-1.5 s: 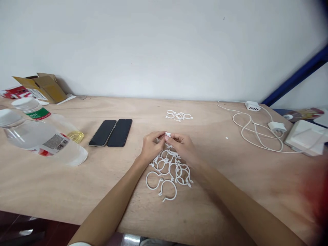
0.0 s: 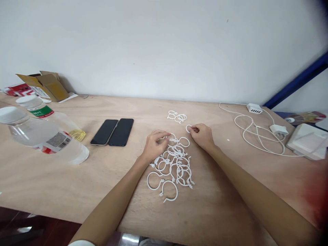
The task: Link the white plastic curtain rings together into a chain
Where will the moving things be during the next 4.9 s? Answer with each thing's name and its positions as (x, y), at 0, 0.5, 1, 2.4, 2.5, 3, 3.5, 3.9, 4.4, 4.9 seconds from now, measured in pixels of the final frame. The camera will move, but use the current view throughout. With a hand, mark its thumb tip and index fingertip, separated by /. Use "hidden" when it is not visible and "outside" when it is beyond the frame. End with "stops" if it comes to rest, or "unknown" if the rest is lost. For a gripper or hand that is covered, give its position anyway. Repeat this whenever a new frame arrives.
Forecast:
white plastic curtain ring: (190, 129) (169, 139) (168, 141) hidden hidden hidden hidden hidden hidden hidden
white plastic curtain ring: (182, 117) (182, 117) (182, 117) (172, 140) (173, 141) (172, 144) hidden hidden hidden hidden
white plastic curtain ring: hidden hidden hidden (186, 117) (186, 117) (186, 117) (186, 117) (187, 121) (174, 141) (176, 143)
left hand: (167, 138)/(172, 135) (167, 136)/(170, 137) (165, 140)/(166, 147) (169, 138)/(172, 136) (169, 139)/(171, 138) (168, 140)/(170, 145) (173, 143)/(175, 141) (165, 142)/(176, 135) (171, 140)/(174, 137) (170, 142)/(172, 145)
right hand: (191, 128)/(190, 129) (172, 138)/(173, 135) (166, 142)/(167, 149) (174, 135)/(173, 142) (174, 138)/(173, 146) (171, 146)/(172, 150) (182, 127)/(179, 132) (187, 123)/(184, 122) (177, 140)/(175, 144) (173, 143)/(172, 152)

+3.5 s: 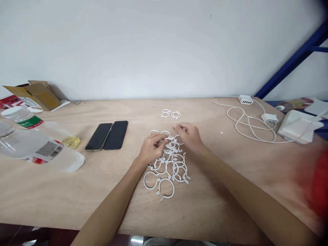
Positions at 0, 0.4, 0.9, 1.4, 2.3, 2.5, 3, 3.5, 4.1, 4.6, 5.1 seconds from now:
white plastic curtain ring: (177, 115) (181, 118) (167, 139) (169, 141) (168, 142) hidden hidden hidden hidden hidden hidden
white plastic curtain ring: (174, 114) (174, 114) (174, 114) (174, 114) (174, 114) (174, 114) (174, 120) (169, 141) (170, 144) (169, 145) (172, 143)
left hand: (167, 141)/(169, 139) (160, 141)/(169, 133) (165, 138)/(167, 135) (164, 140)/(167, 143) (167, 141)/(169, 142) (166, 144)/(171, 138) (165, 140)/(169, 134) (165, 139)/(167, 139) (168, 141)/(171, 147) (169, 141)/(172, 147) (168, 143)/(172, 138)
right hand: (174, 125)/(173, 130) (181, 120)/(179, 120) (170, 137)/(169, 142) (166, 141)/(166, 150) (169, 142)/(167, 149) (181, 118)/(177, 123) (177, 122)/(174, 121) (170, 147)/(169, 144) (172, 144)/(172, 152) (171, 146)/(173, 154) (177, 138)/(174, 145)

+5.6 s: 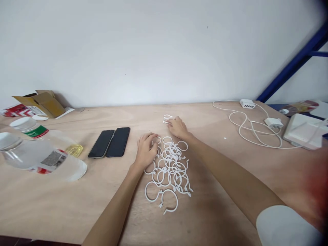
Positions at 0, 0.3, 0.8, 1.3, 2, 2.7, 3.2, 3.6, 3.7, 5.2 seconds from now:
white plastic curtain ring: (168, 122) (172, 133) (175, 150) (174, 152) (171, 153) hidden hidden hidden hidden hidden
white plastic curtain ring: (167, 117) (167, 117) (167, 117) (167, 117) (167, 117) (166, 118) (168, 143) (178, 152) (177, 153) hidden
left hand: (155, 142)/(159, 137) (164, 142)/(166, 136) (171, 149)/(174, 152) (171, 150)/(175, 156) (169, 146)/(169, 156) (160, 151)/(169, 143) (165, 144)/(165, 138) (177, 155)/(179, 151) (178, 155)/(181, 154) (167, 196)/(160, 154)
right hand: (168, 124)/(166, 121) (172, 132)/(171, 133) (175, 145)/(176, 156) (174, 151)/(176, 162) (172, 154)/(171, 163) (168, 122)/(168, 116) (173, 144)/(169, 145) (181, 157)/(177, 159) (181, 158)/(179, 158) (182, 189)/(184, 157)

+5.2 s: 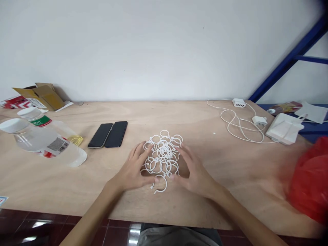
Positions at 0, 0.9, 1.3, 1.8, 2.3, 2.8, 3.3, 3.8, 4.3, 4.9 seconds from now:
pile of white curtain rings: (162, 157) (173, 122) (176, 122) (172, 123) stops
white plastic curtain ring: hidden hidden (178, 136) (166, 145) (165, 148) (163, 150) (156, 147) (149, 144) (142, 142) (142, 142)
white plastic curtain ring: hidden hidden hidden (162, 132) (162, 132) (162, 132) (158, 138) (159, 145) (164, 148) (151, 143)
left hand: (157, 179)/(154, 144) (174, 128)/(166, 116) (165, 120)/(162, 115) (167, 153)/(166, 140) (169, 152)/(170, 147) (165, 151)/(168, 146) (157, 146)/(157, 135) (165, 150)/(163, 143) (164, 152)/(164, 149) (149, 149)/(158, 138)
right hand: (171, 173)/(175, 147) (176, 128)/(181, 118) (176, 142)/(174, 137) (168, 143)/(167, 149) (169, 143)/(165, 143) (168, 143)/(165, 148) (163, 142)/(158, 142) (169, 149)/(161, 148) (167, 143)/(163, 145) (188, 138)/(185, 132)

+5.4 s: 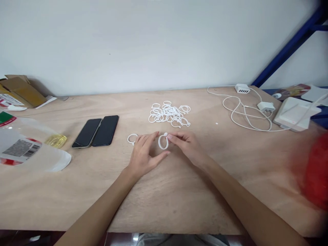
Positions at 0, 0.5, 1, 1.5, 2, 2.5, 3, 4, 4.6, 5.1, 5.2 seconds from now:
white plastic curtain ring: (163, 141) (163, 143) (164, 144) (155, 142) hidden hidden hidden hidden hidden hidden hidden
white plastic curtain ring: (176, 124) (176, 124) (176, 124) (175, 127) (161, 142) (158, 141) (164, 143) (155, 140) (159, 143) (153, 141) (150, 142)
white plastic curtain ring: hidden hidden hidden hidden hidden (159, 140) (166, 144) (176, 129) stops
left hand: (167, 151)/(161, 133) (167, 147)/(168, 140) (168, 149)/(169, 141) (157, 147)/(162, 134) (164, 149)/(164, 133) (163, 145)/(161, 134) (167, 152)/(164, 134) (159, 142)/(155, 131) (167, 150)/(163, 135) (156, 144)/(157, 131) (153, 144)/(157, 130)
right hand: (168, 135)/(166, 141) (166, 136)/(160, 139) (168, 134)/(165, 142) (180, 131)/(175, 130) (168, 144)/(164, 148) (167, 145)/(164, 141) (170, 138)/(167, 142) (180, 130)/(180, 120) (165, 138)/(160, 136) (173, 134)/(170, 128) (176, 134)/(173, 129)

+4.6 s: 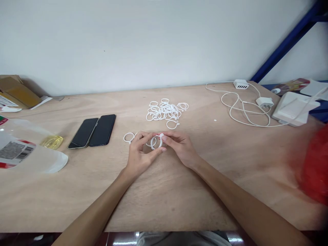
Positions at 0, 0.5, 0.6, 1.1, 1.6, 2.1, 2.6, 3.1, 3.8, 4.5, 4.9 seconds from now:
white plastic curtain ring: (156, 141) (150, 139) (148, 141) (145, 146) (145, 146) (145, 146) hidden hidden hidden hidden hidden
white plastic curtain ring: (172, 124) (171, 125) (172, 125) (155, 138) (156, 139) (157, 140) (156, 145) stops
white plastic curtain ring: hidden hidden hidden hidden hidden hidden (172, 120) (162, 135) (158, 140) (151, 136) hidden
left hand: (164, 148)/(160, 133) (154, 142)/(155, 129) (151, 143)/(154, 129) (159, 145)/(156, 132) (160, 146)/(158, 131) (160, 146)/(160, 134) (155, 153)/(165, 136) (162, 146)/(159, 129) (158, 143)/(160, 134) (154, 145)/(160, 133) (156, 141)/(159, 135)
right hand: (162, 136)/(158, 135) (171, 132)/(168, 126) (174, 131)/(171, 127) (165, 142)/(160, 148) (164, 134)/(159, 133) (163, 134)/(160, 135) (174, 126)/(173, 122) (172, 127)/(169, 122) (159, 136)/(155, 135) (175, 128)/(174, 128) (177, 121)/(175, 125)

